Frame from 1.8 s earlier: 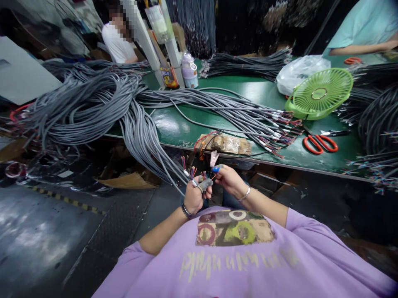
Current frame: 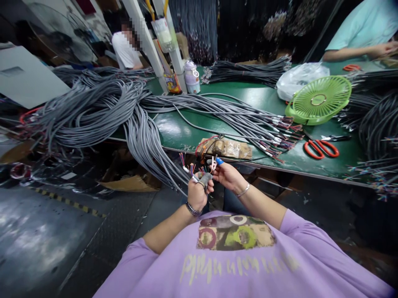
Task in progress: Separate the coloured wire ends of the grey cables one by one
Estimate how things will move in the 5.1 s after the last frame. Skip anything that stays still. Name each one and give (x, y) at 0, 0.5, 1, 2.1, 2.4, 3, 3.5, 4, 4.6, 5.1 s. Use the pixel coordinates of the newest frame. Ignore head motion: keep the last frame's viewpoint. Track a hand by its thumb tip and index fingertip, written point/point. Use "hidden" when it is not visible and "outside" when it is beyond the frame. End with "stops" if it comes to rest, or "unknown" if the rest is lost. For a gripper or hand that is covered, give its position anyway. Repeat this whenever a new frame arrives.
bunch of grey cables with coloured wire ends: (193, 178) (195, 177) (193, 180) (207, 192) (213, 195) (182, 197) (212, 189) (201, 189) (194, 191) (200, 190)
left hand: (209, 173)/(208, 178) (211, 173)/(209, 177) (209, 177)/(209, 182) (215, 201)/(218, 190) (221, 206)/(223, 194) (167, 205)/(183, 202) (219, 197)/(222, 190) (212, 190)/(213, 201) (206, 192)/(207, 196) (212, 194)/(211, 198)
right hand: (217, 158)/(211, 163) (217, 153)/(212, 162) (225, 157)/(214, 166) (210, 200)/(211, 198) (219, 201)/(218, 200) (228, 192)/(228, 189) (219, 193)/(220, 191) (211, 184)/(214, 185) (216, 183)/(215, 183) (209, 190)/(211, 189)

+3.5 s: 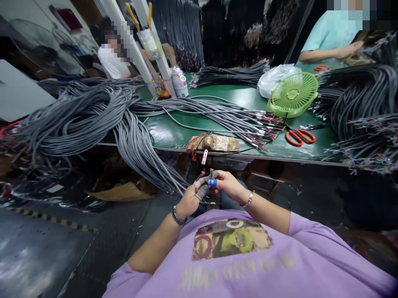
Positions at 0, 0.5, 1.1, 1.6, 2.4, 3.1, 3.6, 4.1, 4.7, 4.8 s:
bunch of grey cables with coloured wire ends: (202, 180) (193, 183) (186, 186) (192, 184) (191, 185) (187, 185) (189, 183) (192, 181) stops
left hand: (209, 187)/(212, 181) (203, 182)/(205, 194) (198, 185)/(199, 189) (203, 186)/(203, 191) (203, 185)/(202, 189) (199, 181)/(200, 187) (200, 181)/(201, 188) (205, 180)/(206, 187) stops
right hand: (209, 183)/(210, 182) (202, 177)/(205, 178) (206, 175)/(207, 177) (201, 183)/(203, 182) (199, 181)/(203, 181) (200, 181)/(205, 182) (203, 180)/(206, 181) (203, 177)/(206, 178) stops

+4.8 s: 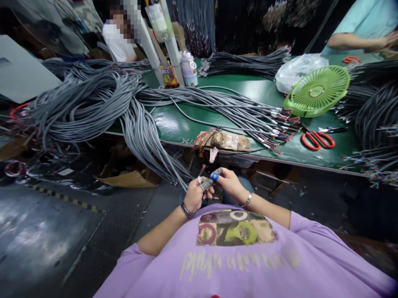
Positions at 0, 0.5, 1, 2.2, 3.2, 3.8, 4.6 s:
bunch of grey cables with coloured wire ends: (200, 180) (199, 178) (197, 178) (196, 176) (200, 166) (197, 171) (198, 170)
left hand: (213, 180)/(211, 186) (211, 178)/(209, 185) (209, 177)/(208, 182) (208, 176)/(207, 181) (213, 167)/(212, 172) (210, 170)/(209, 175) (210, 167)/(208, 171)
right hand: (211, 175)/(214, 177) (212, 174)/(213, 176) (210, 173)/(212, 176) (215, 166)/(215, 170) (217, 144)/(210, 155) (214, 152)/(210, 157) (217, 146)/(210, 156)

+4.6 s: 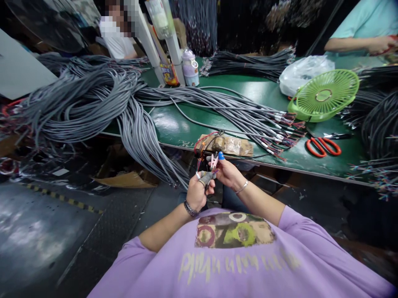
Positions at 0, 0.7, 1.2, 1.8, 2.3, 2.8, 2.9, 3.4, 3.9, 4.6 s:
left hand: (211, 173)/(209, 178) (212, 179)/(211, 185) (215, 182)/(213, 187) (211, 175)/(210, 179) (214, 173)/(212, 178) (215, 175)/(212, 180) (214, 176)/(212, 180) (214, 181)/(211, 186) (210, 178)/(209, 183) (212, 174)/(210, 178)
right hand: (219, 151)/(211, 161) (216, 172)/(214, 176) (213, 178)/(215, 180) (218, 153)/(211, 162) (219, 153)/(213, 163) (221, 150)/(211, 161) (223, 150)/(212, 163) (213, 179)/(215, 178) (214, 173)/(216, 177) (216, 156)/(213, 163)

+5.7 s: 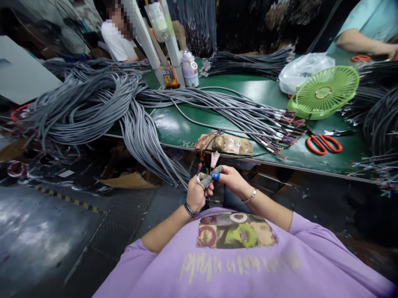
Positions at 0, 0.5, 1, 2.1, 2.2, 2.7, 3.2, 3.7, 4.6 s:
left hand: (211, 176)/(209, 181) (207, 173)/(206, 177) (212, 171)/(209, 175) (215, 178)/(213, 182) (212, 176)/(210, 180) (214, 171)/(211, 174) (213, 175)/(211, 179) (218, 185)/(216, 188) (214, 181)/(213, 185)
right hand: (213, 176)/(214, 175) (222, 156)/(215, 164) (218, 151)/(212, 159) (212, 173)/(215, 174) (217, 166)/(219, 169) (217, 151)/(211, 160) (218, 161)/(215, 170) (213, 181)/(214, 182) (211, 177)/(213, 179)

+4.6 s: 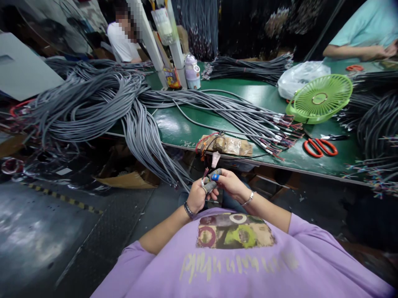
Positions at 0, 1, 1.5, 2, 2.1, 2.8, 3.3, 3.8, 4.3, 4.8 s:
bunch of grey cables with coloured wire ends: (203, 181) (199, 181) (200, 181) (198, 179) (196, 179) (202, 173) (200, 176) (203, 181) (200, 176) (200, 173)
left hand: (214, 181)/(213, 185) (213, 180)/(211, 185) (214, 182)/(213, 186) (210, 177)/(208, 182) (210, 176)/(208, 180) (215, 170)/(213, 174) (215, 173)/(212, 177) (217, 180)/(213, 185) (213, 172)/(210, 177) (214, 169)/(212, 174)
right hand: (212, 177)/(213, 178) (212, 177)/(214, 179) (213, 175)/(214, 178) (214, 172)/(217, 178) (216, 170)/(218, 178) (218, 153)/(213, 160) (220, 158)/(214, 169) (214, 177)/(216, 179) (222, 154)/(213, 163) (218, 152)/(216, 161)

